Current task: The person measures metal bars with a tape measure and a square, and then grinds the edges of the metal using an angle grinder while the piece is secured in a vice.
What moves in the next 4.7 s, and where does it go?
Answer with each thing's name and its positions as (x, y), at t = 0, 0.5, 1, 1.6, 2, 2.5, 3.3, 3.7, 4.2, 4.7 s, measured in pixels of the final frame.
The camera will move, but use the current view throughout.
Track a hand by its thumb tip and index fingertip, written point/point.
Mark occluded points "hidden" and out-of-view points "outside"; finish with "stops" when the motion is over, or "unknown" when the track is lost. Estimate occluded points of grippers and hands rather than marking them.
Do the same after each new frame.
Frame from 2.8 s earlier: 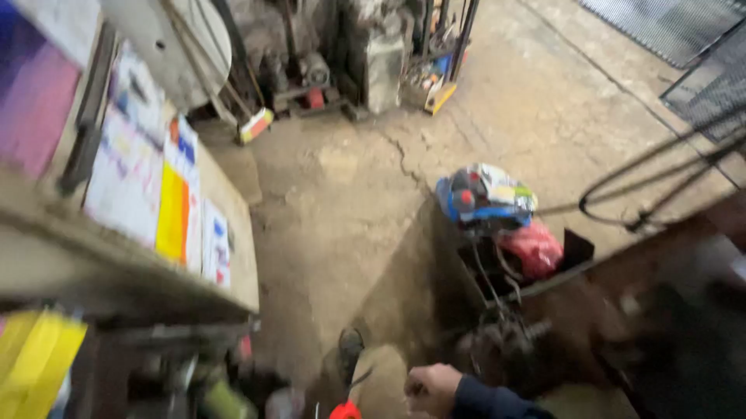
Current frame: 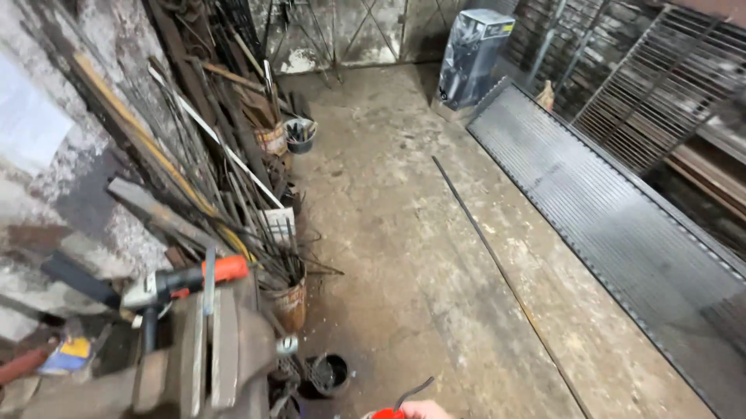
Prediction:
red tape measure: hidden hidden (370, 393) outside (300, 353) (285, 345) (237, 414) outside outside (195, 413)
thin metal scriber: hidden hidden hidden outside (286, 374) (287, 375) outside outside outside outside

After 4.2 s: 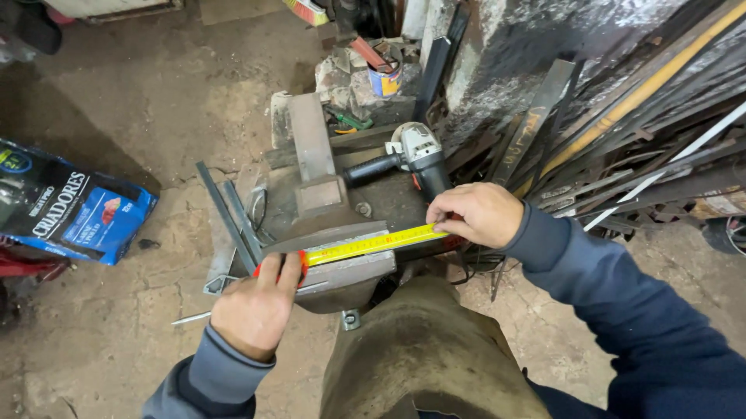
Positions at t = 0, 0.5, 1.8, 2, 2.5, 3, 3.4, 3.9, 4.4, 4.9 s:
red tape measure: (283, 267) (305, 260) (324, 264) (325, 264) (329, 267) stops
thin metal scriber: (247, 304) (272, 297) (307, 364) (354, 346) (398, 311) (406, 305) (406, 305) (406, 308) (401, 307) (400, 333)
left hand: (283, 286)/(290, 253) (307, 279)/(314, 245) (351, 338)/(383, 352) (396, 297)/(398, 285) (420, 263)/(414, 254) (423, 253)/(416, 248) (422, 252)/(417, 248) (421, 256)/(415, 254) (421, 254)/(414, 249) (421, 278)/(418, 270)
right hand: (440, 229)/(436, 220) (434, 223)/(395, 239) (424, 227)/(394, 240) (423, 230)/(395, 241) (425, 234)/(399, 244) (428, 234)/(400, 242) (427, 234)/(398, 243) (424, 236)/(397, 246) stops

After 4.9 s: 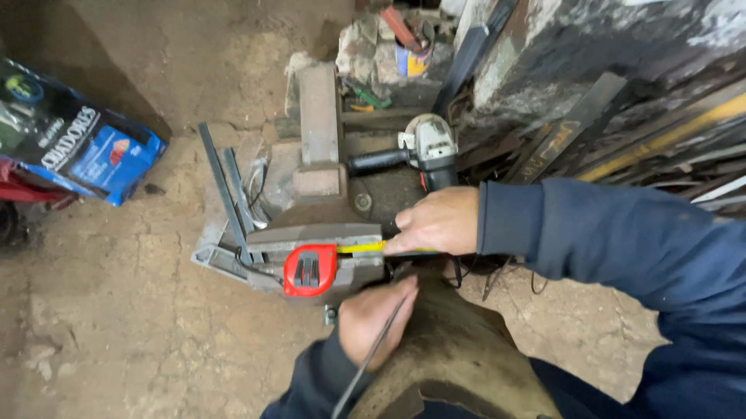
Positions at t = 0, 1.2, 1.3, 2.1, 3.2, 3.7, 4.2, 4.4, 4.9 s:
red tape measure: (310, 270) (401, 361) (390, 347) (462, 254) stops
thin metal scriber: (373, 349) (306, 371) (294, 374) (291, 373) (348, 323) stops
left hand: (405, 293)/(402, 285) (346, 306)/(314, 312) (333, 303)/(301, 309) (322, 302)/(323, 294) (379, 279)/(373, 269) stops
right hand: (413, 246)/(385, 249) (370, 353)/(369, 321) (367, 370)/(369, 312) (452, 264)/(436, 235) stops

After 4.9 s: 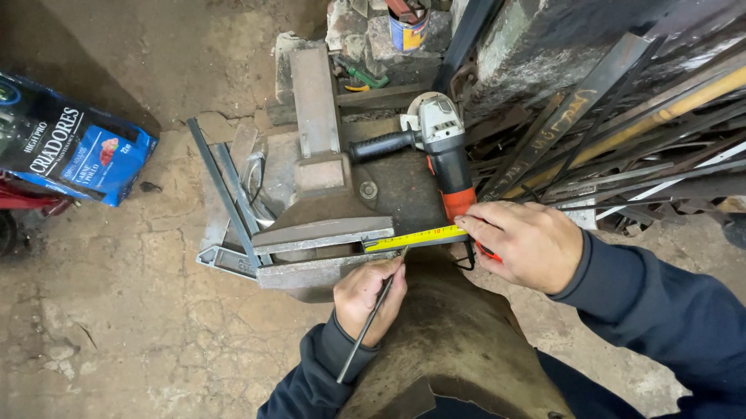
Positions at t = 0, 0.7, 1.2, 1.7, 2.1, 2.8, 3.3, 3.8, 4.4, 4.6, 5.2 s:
red tape measure: (486, 246) (514, 284) (463, 254) (429, 234) (409, 222) stops
thin metal scriber: (372, 317) (282, 374) (196, 276) (174, 265) (157, 266) (71, 354) (381, 299) (397, 286) (340, 314) (318, 325) (320, 370)
metal try square: (172, 262) (172, 262) (192, 242) (196, 228) (181, 231) (83, 300) (424, 251) (430, 230) stops
left hand: (403, 270)/(398, 262) (317, 352)/(346, 350) (215, 278)/(215, 282) (191, 252)/(198, 255) (177, 255)/(179, 261) (127, 336)/(133, 334) (412, 312)/(417, 304) (428, 289)/(436, 280) (362, 300)/(392, 309) (329, 313)/(362, 304) (292, 369)/(348, 344)
right hand: (480, 251)/(463, 221) (497, 296)/(471, 242) (389, 242)/(388, 223) (389, 263)/(399, 247) (249, 342)/(239, 324) (189, 397)/(162, 323) (467, 328)/(470, 274) (469, 299)/(431, 245) (470, 290)/(435, 246) stops

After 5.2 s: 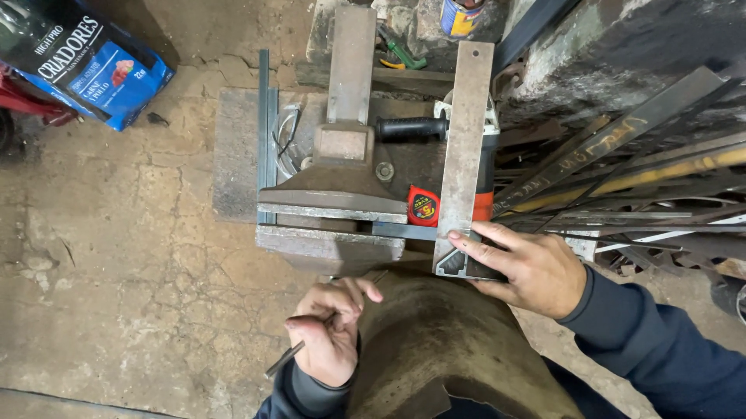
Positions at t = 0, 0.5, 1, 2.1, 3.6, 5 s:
thin metal scriber: (317, 332) (350, 320) (366, 307) (382, 295) (378, 331) (362, 340)
left hand: (290, 326)/(348, 311) (293, 347)/(377, 310) (318, 336)/(397, 293) (343, 328)/(413, 282) (386, 298)/(410, 318) (369, 304)/(394, 322)

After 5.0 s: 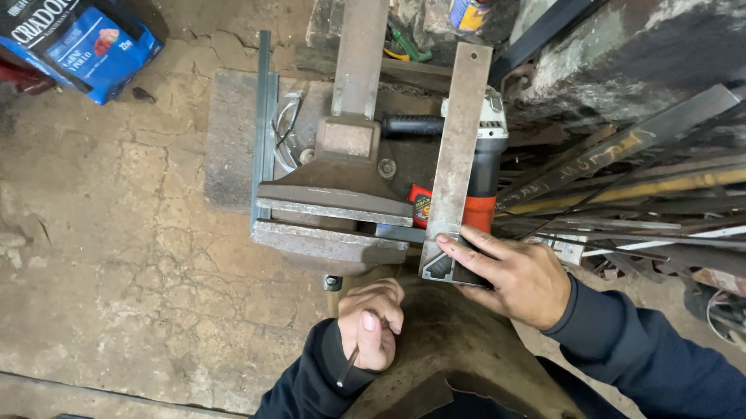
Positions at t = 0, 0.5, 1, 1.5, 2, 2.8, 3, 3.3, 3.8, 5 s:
thin metal scriber: (360, 343) (349, 345) (363, 325) (373, 311) (376, 308) (371, 320) (386, 306) (256, 329) (174, 231) hidden
metal try square: (448, 209) (449, 207) (450, 204) (449, 205) (449, 206) (452, 193) (458, 207) (304, 236) (188, 171) (210, 132)
left hand: (371, 308)/(393, 325) (339, 329)/(381, 334) (351, 315)/(394, 320) (360, 300)/(401, 305) (367, 295)/(407, 299) (387, 294)/(397, 314) (409, 291)/(402, 294) (283, 306)/(288, 297) (163, 189)/(172, 186) (238, 235)/(244, 228)
right hand: (464, 292)/(441, 243) (465, 289)/(440, 242) (465, 287)/(441, 239) (466, 288)/(442, 238) (464, 291)/(442, 238) (468, 285)/(445, 235) (467, 293)/(446, 251) (378, 352)/(361, 314) (322, 336)/(324, 313) (329, 225)/(348, 225)

